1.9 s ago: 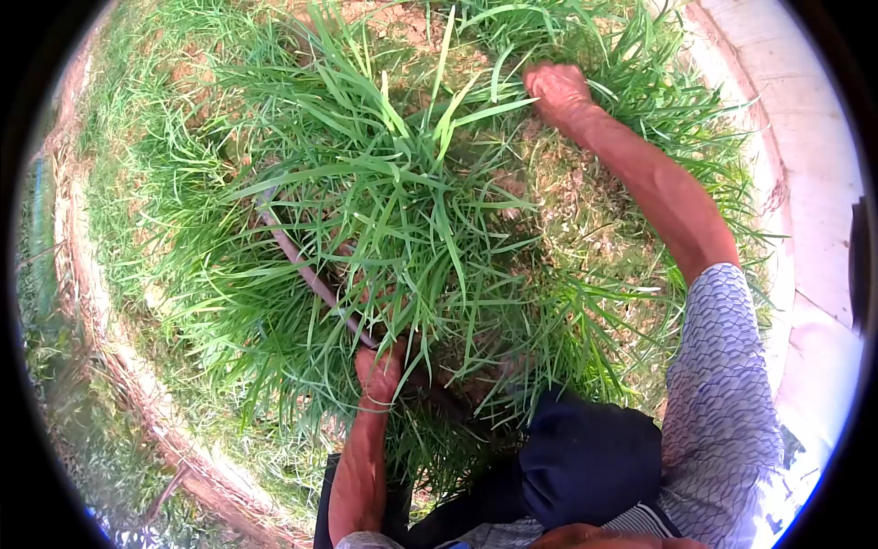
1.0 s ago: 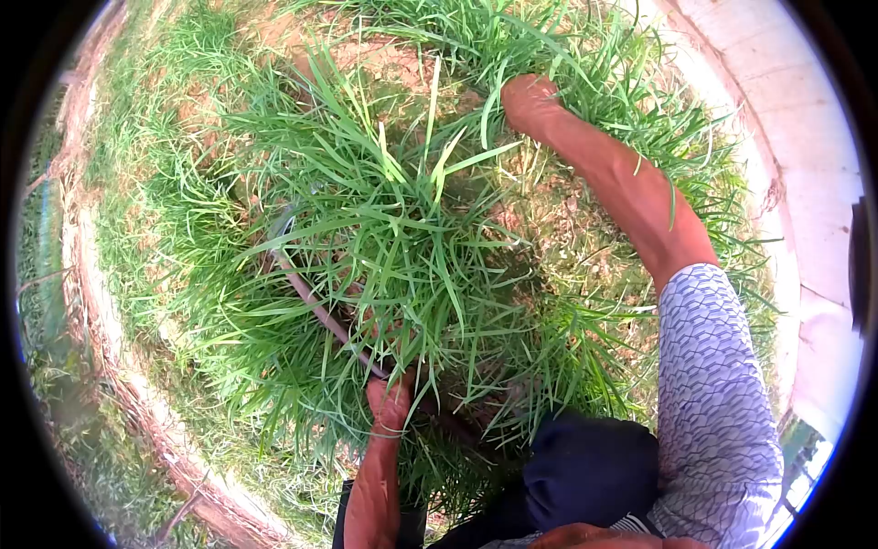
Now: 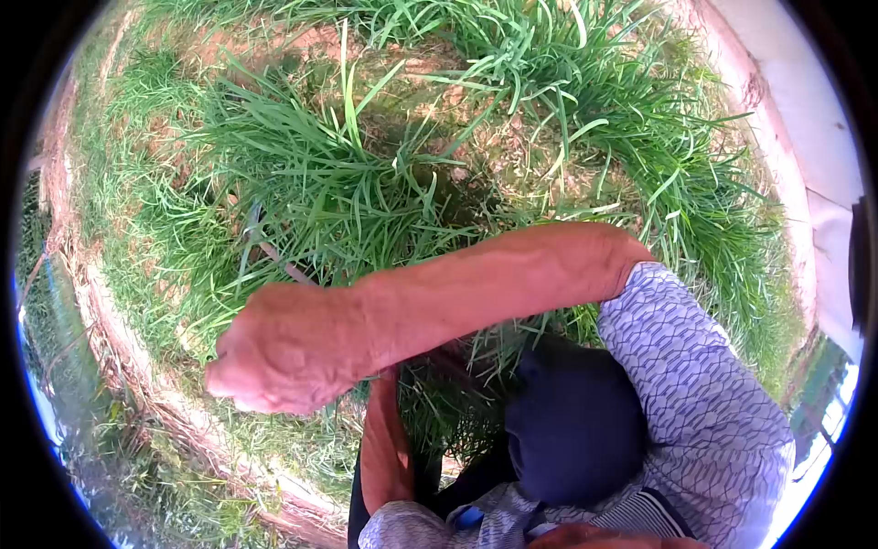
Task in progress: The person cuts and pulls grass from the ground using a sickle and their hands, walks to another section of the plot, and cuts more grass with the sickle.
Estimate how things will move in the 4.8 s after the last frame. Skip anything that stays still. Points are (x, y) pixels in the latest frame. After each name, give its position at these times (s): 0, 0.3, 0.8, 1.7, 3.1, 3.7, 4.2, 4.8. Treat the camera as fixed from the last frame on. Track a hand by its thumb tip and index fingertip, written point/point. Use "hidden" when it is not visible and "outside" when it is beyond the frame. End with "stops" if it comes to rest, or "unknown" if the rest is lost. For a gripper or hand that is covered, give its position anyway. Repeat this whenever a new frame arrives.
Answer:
sickle with wooden handle: (291, 269) (311, 287) (308, 285) (313, 290) (325, 299) (329, 299) (315, 289) (315, 284)
right hand: (242, 389)/(265, 370) (561, 198)/(544, 181) (575, 171)/(575, 172) (511, 202)/(516, 197) (537, 226)/(532, 232) (544, 246)/(534, 228) (528, 266)/(514, 257) (454, 182)/(442, 177)

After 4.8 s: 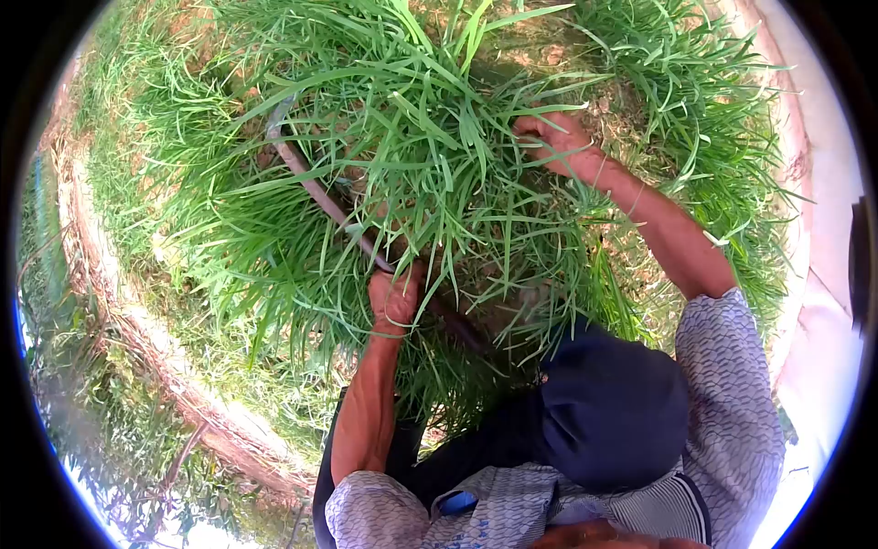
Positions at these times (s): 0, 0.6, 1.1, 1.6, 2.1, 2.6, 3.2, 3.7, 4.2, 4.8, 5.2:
sickle with wooden handle: (332, 210) (331, 210) (325, 210) (325, 210) (324, 206) (721, 114) (632, 191) (613, 188) (609, 192) (677, 230) (672, 228)
left hand: (415, 262)/(414, 268) (411, 263)/(411, 260) (405, 261)/(402, 250) (410, 261)/(403, 258) (424, 260)/(420, 265) (711, 275)/(717, 234) (498, 152)/(492, 138) (495, 145)/(487, 135) (490, 141)/(482, 134) (500, 147)/(490, 137) (498, 143)/(497, 132)
right hand: (528, 142)/(517, 132) (499, 146)/(503, 128) (495, 142)/(502, 140) (548, 104)/(543, 109) (453, 253)/(424, 220) (734, 207)/(747, 124) (657, 276)/(638, 294) (623, 244)/(615, 265) (621, 243)/(608, 262) (681, 285)/(664, 311) (671, 284)/(657, 310)

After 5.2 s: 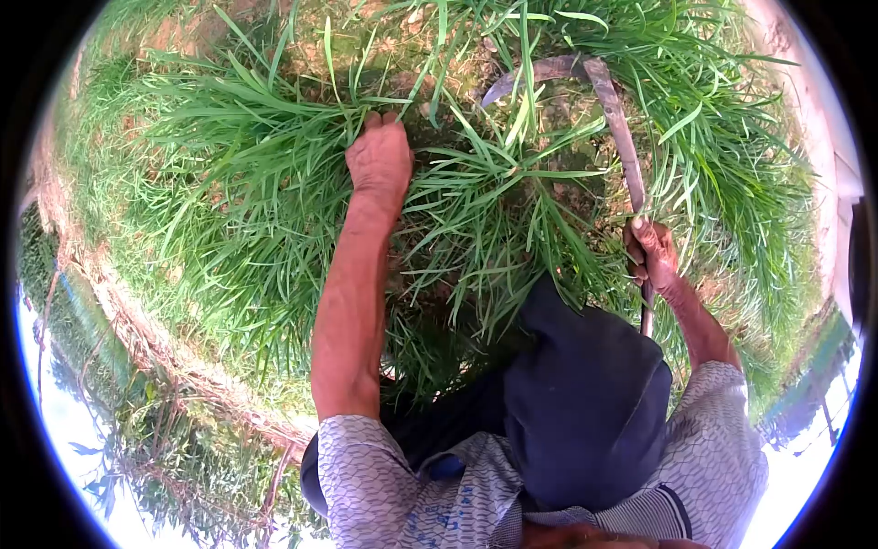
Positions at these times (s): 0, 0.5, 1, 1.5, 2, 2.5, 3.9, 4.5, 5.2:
sickle with wooden handle: (626, 148) (638, 176) (639, 177) (631, 175) (623, 188) (664, 144) outside (524, 41) (488, 32)
left hand: (394, 135)/(391, 124) (416, 141)/(408, 139) (523, 206)/(521, 193) (523, 205)/(521, 189) (522, 205)/(522, 191) (498, 178)/(493, 168) (359, 176)/(363, 165) (402, 81)/(402, 71) (350, 18)/(331, 8)
right hand: (640, 217)/(635, 250) (643, 232)/(642, 253) (641, 236)/(639, 260) (629, 235)/(633, 250) (633, 246)/(633, 276) (646, 202)/(645, 216) (512, 58)/(517, 64) (547, 92)/(543, 105) (507, 80)/(510, 105)

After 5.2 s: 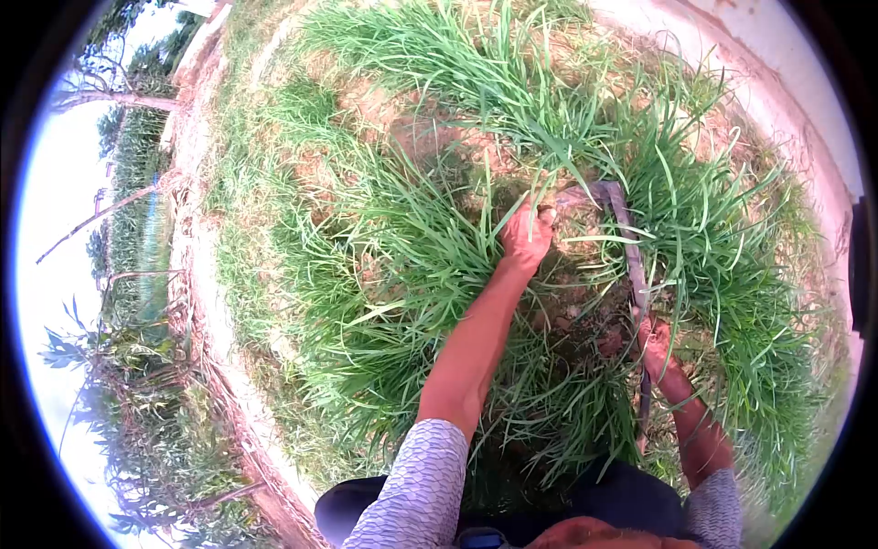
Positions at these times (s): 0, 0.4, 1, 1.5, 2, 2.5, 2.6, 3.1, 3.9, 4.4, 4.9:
sickle with wooden handle: (635, 268) (636, 269) (606, 269) (605, 418) outside hidden hidden (196, 501) outside hidden hidden
left hand: (546, 211)/(534, 193) (533, 214)/(531, 212) (538, 261)/(539, 269) (357, 481)/(362, 485) outside outside outside (198, 547)/(205, 542) outside outside outside
right hand: (636, 311)/(630, 328) (642, 326)/(630, 332) (608, 332)/(616, 343) (610, 492)/(624, 493) outside unknown

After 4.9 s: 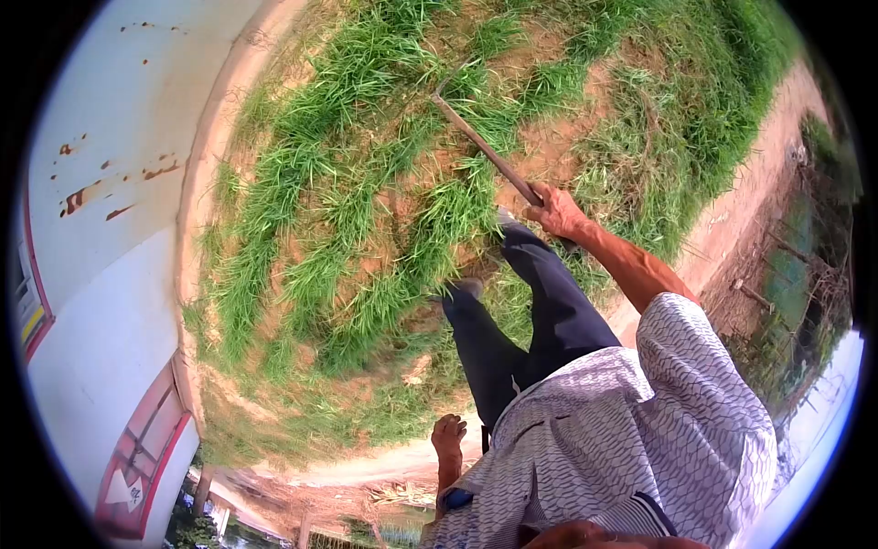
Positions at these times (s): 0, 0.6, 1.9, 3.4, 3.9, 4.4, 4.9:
sickle with wooden handle: (491, 154) (506, 134) (640, 64) (520, 173) (511, 285) (382, 412) (446, 423)
left hand: (453, 419)/(452, 414) (490, 426)/(489, 423) (463, 400)/(462, 397) (478, 411)/(481, 409) (455, 429)/(461, 427) (444, 433)/(444, 425) (445, 414)/(452, 416)
right hand: (534, 216)/(534, 196) (527, 168)/(529, 163) (632, 115)/(635, 119) (543, 218)/(546, 221) (547, 301)/(552, 305) (449, 421)/(455, 412) (472, 383)/(478, 377)

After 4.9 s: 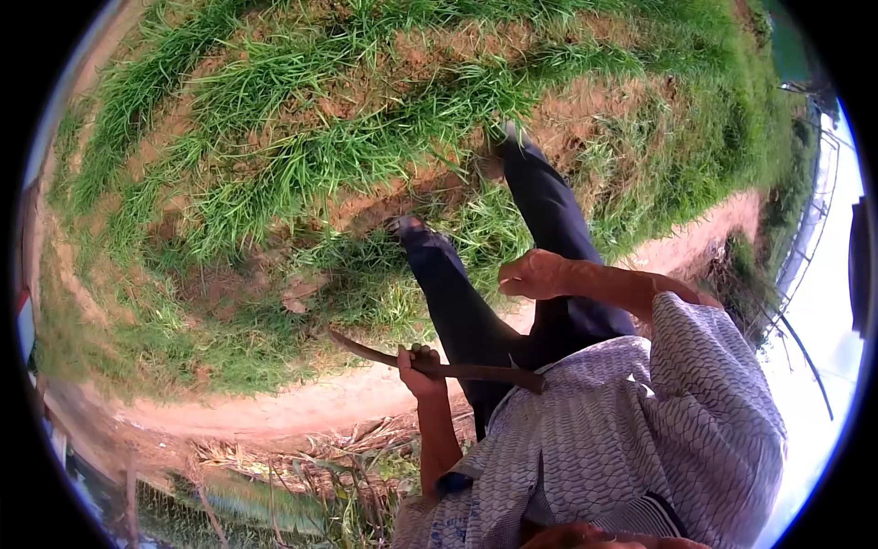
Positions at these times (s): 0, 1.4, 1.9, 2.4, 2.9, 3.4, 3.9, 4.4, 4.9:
sickle with wooden handle: (405, 364) (449, 197) (479, 173) stops
left hand: (398, 349)/(410, 355) (450, 195)/(452, 197) (473, 153)/(465, 155) (472, 99)/(465, 89) (467, 106)/(459, 95) (476, 102)/(468, 95) (513, 130)/(513, 119) (503, 136)/(499, 138) (497, 136)/(495, 137)
right hand: (506, 287)/(510, 281) (520, 62)/(521, 62) (520, 63)/(520, 60) (522, 66)/(525, 61) (522, 67)/(523, 67) (495, 96)/(497, 95) (501, 100)/(499, 98) (507, 94)/(504, 94) (507, 98)/(506, 95)

